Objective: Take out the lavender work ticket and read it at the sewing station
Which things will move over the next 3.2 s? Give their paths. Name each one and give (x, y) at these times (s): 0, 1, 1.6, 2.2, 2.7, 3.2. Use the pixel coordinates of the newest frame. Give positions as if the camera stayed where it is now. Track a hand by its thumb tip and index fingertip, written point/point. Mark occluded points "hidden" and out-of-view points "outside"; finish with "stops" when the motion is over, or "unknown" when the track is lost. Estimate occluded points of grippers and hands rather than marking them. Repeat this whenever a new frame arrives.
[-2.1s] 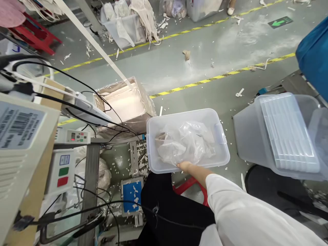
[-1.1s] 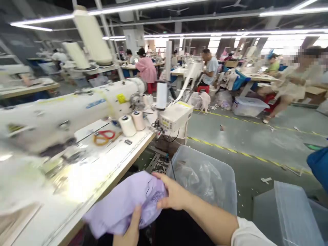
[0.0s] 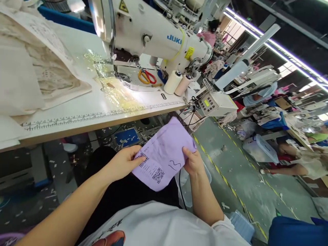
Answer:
lavender work ticket: (164, 154) (154, 138) (154, 132) (143, 131) (118, 130) (52, 137)
left hand: (149, 158)/(147, 159) (129, 135)/(128, 131) (129, 138)/(130, 133) (109, 137)/(113, 133) (70, 141)/(82, 135) outside
right hand: (185, 149)/(183, 144) (178, 141)/(176, 145) (183, 136)/(178, 140) (175, 132)/(171, 137) (159, 125)/(157, 134) (116, 120)/(119, 127)

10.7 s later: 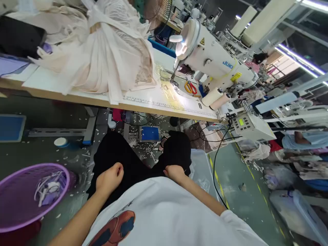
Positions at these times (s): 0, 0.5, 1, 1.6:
left hand: (121, 169)/(121, 172) (117, 172)/(118, 174) (122, 169)/(121, 171) (94, 169)/(95, 172)

